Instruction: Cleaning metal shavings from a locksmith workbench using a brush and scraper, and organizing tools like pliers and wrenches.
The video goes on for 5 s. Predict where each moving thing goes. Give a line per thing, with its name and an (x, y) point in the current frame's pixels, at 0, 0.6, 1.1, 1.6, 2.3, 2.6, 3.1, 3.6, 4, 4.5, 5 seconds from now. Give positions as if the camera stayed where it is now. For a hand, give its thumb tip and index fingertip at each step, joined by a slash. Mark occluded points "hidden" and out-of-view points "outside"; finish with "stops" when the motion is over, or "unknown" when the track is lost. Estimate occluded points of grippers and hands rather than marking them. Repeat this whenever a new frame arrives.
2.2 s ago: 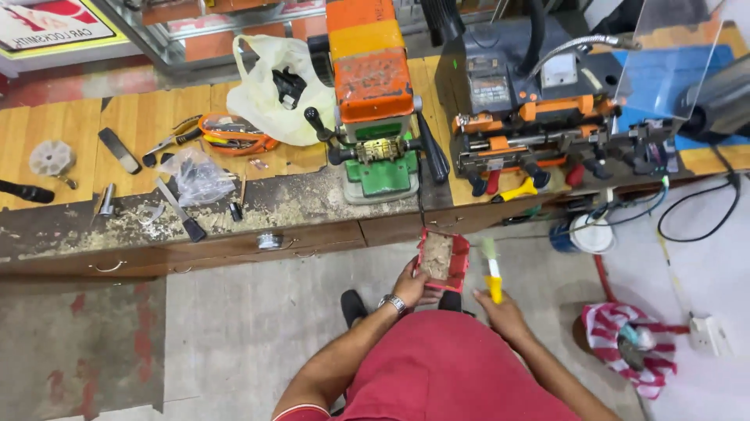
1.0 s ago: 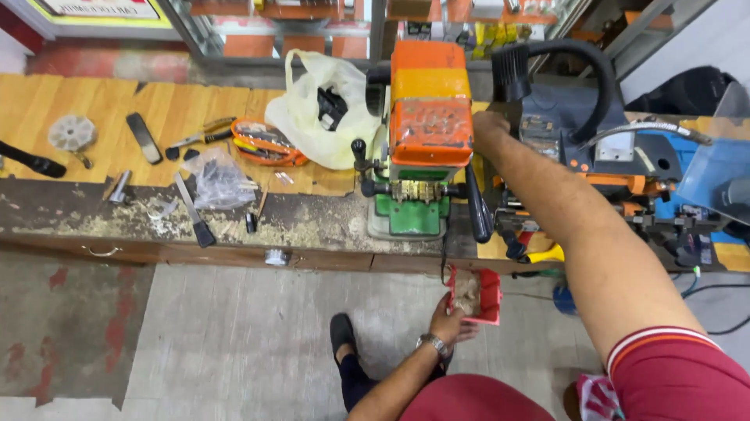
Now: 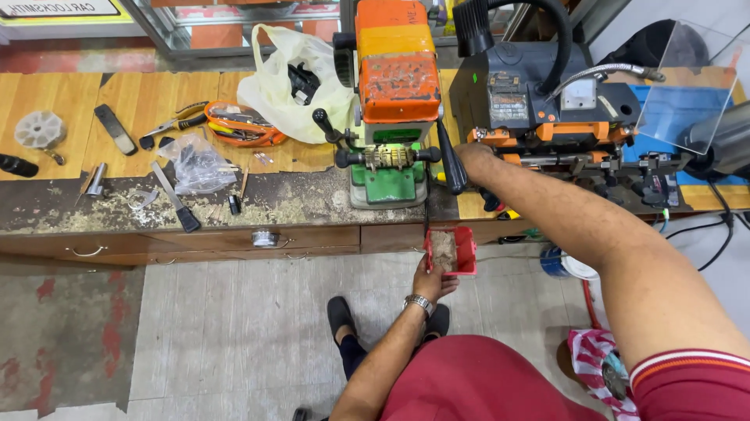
yellow-handled paintbrush: (443, 177) (447, 190) (450, 140) (446, 144) (442, 148) (440, 149) (442, 171) (470, 161) (461, 178) (450, 200) (440, 220)
right hand: (463, 153)/(465, 159) (480, 208)/(483, 212) (466, 160)/(465, 156) (450, 124)/(451, 121) (449, 117)/(455, 116) (462, 132)/(464, 134) (466, 148)/(466, 147) (471, 166)/(485, 158) (460, 110)/(467, 116) (451, 137)/(451, 143) (449, 205)/(459, 205)

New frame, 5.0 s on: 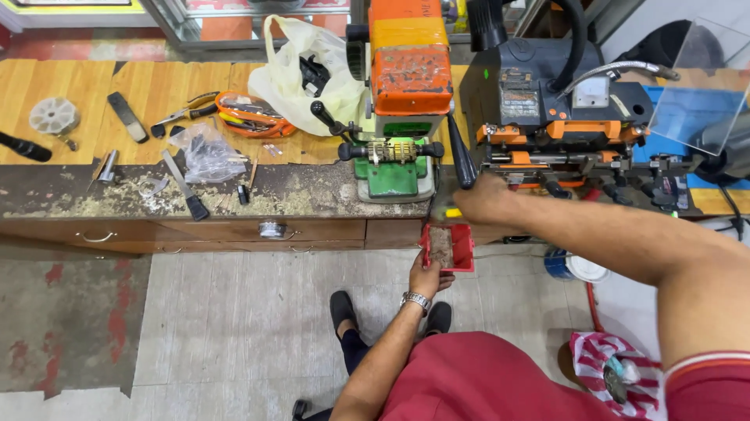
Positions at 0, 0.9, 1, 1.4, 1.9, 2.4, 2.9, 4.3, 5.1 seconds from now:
small red plastic bin: (448, 247) (451, 248) (450, 250) (449, 249) (440, 250) (440, 253) (448, 253) (363, 271) (400, 256)
yellow-handled paintbrush: (449, 213) (474, 209) (469, 201) (476, 206) (455, 201) (471, 240) (485, 231) (458, 242) (447, 224)
left hand: (439, 264)/(425, 249) (442, 264)/(426, 250) (441, 265)/(426, 250) (439, 264)/(425, 251) (436, 265)/(422, 252) (435, 267)/(421, 254) (440, 269)/(426, 253) (355, 291)/(339, 277) (385, 265)/(380, 251)
right hand: (458, 198)/(468, 199) (502, 238)/(493, 216) (490, 230)/(482, 211) (483, 243)/(483, 214) (456, 237)/(458, 218) (486, 264)/(485, 247) (498, 256)/(491, 240) (467, 256)/(466, 250) (450, 250)/(456, 231)

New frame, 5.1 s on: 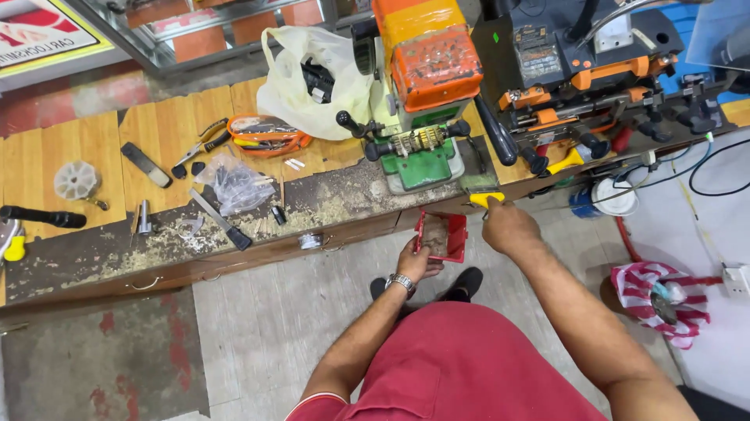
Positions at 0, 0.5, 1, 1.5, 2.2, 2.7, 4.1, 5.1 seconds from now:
small red plastic bin: (441, 235) (436, 230) (417, 236) (397, 238) (382, 244) (384, 243) (398, 241) (380, 245)
yellow-handled paintbrush: (484, 195) (452, 216) (448, 209) (423, 209) (391, 227) (359, 153) (367, 190) (385, 224)
left hand: (430, 248)/(420, 235) (427, 249)/(415, 237) (410, 255)/(397, 244) (390, 258)/(378, 246) (374, 264)/(364, 251) (377, 264)/(365, 250) (389, 261)/(378, 246) (372, 265)/(363, 253)
right hand: (494, 220)/(494, 200) (472, 239)/(467, 218) (459, 235)/(456, 216) (436, 234)/(435, 216) (410, 248)/(404, 228) (371, 176)/(376, 161) (393, 209)/(404, 207) (399, 235)/(401, 220)

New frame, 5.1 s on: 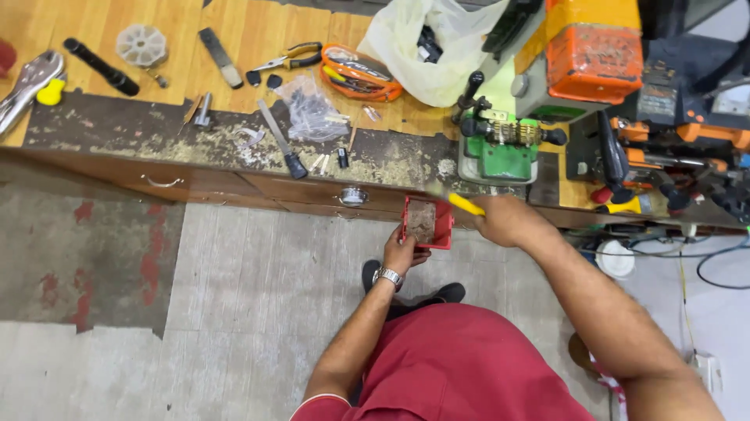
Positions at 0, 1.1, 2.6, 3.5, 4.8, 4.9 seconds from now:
small red plastic bin: (428, 222) (388, 219) (367, 216) (372, 214) (398, 221) (393, 221)
yellow-handled paintbrush: (459, 201) (415, 127) (379, 174) (413, 162) (422, 174) (411, 142)
left hand: (416, 238)/(405, 224) (377, 235)/(367, 221) (353, 234)/(346, 218) (358, 236)/(349, 219) (385, 237)/(376, 224) (379, 235)/(371, 222)
right hand: (474, 215)/(474, 202) (429, 163)/(429, 148) (399, 189)/(397, 178) (432, 180)/(432, 164) (442, 191)/(441, 177) (428, 170)/(428, 154)

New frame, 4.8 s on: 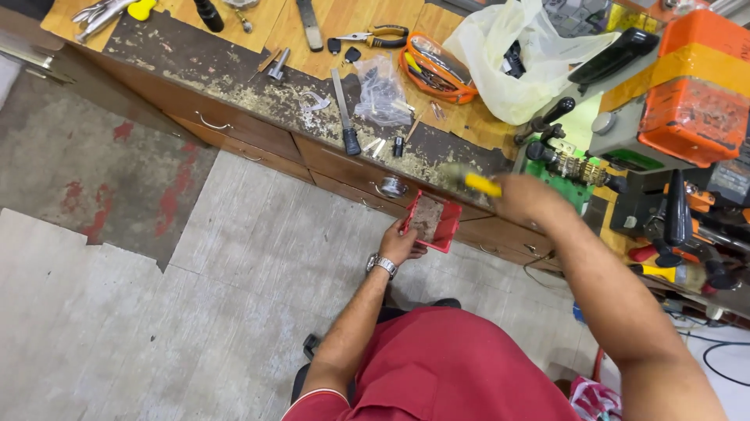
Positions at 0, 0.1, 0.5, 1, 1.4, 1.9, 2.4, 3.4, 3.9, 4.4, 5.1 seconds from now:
small red plastic bin: (431, 221) (426, 220) (412, 210) (407, 211) (413, 214) (473, 238) (469, 237) (463, 236) (462, 236) (464, 234) (475, 239)
yellow-handled paintbrush: (475, 181) (471, 147) (458, 144) (432, 174) (459, 173) (496, 163) (485, 215) (496, 141) (500, 111) (498, 126) (495, 149)
left hand: (415, 234)/(407, 218) (410, 230)/(403, 215) (395, 224)/(388, 209) (391, 223)/(384, 208) (398, 227)/(391, 212) (460, 249)/(450, 231) (453, 248)/(444, 231) (447, 246)/(444, 228) (446, 247)/(443, 228) (448, 247)/(443, 228) (465, 252)/(458, 234)
right hand: (491, 203)/(491, 189) (481, 179)/(484, 164) (467, 174)/(473, 162) (453, 183)/(456, 171) (478, 189)/(481, 180) (511, 190)/(514, 195) (509, 238)/(510, 231) (504, 113)/(510, 108) (512, 142)/(514, 135) (511, 146)/(512, 146) (509, 176)/(510, 176)

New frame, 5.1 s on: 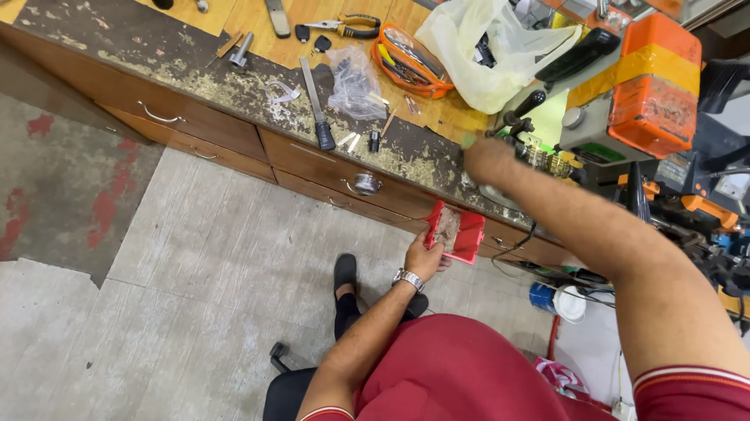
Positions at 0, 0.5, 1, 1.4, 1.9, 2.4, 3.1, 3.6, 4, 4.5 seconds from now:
small red plastic bin: (455, 232) (455, 230) (438, 224) (435, 223) (434, 222) (458, 232) (462, 233) (467, 241) (463, 243) (446, 239)
yellow-handled paintbrush: (470, 143) (465, 169) (464, 190) (467, 170) (472, 134) (468, 139) (476, 161) (504, 216) (502, 219) (492, 204)
left hand: (446, 245)/(437, 228) (440, 244)/(431, 226) (423, 239)/(414, 220) (418, 238)/(408, 220) (418, 238)/(410, 218) (444, 245)/(432, 226) (447, 247)/(435, 227) (449, 255)/(440, 233) (448, 254)/(441, 234) (432, 248)/(423, 230)
right hand: (484, 169)/(484, 169) (487, 192)/(489, 196) (486, 197)/(492, 197) (485, 188)/(492, 188) (489, 176)/(493, 179) (485, 159)/(487, 159) (488, 212)/(489, 220) (532, 235)/(528, 243) (531, 239)/(530, 247) (515, 229)/(515, 232)

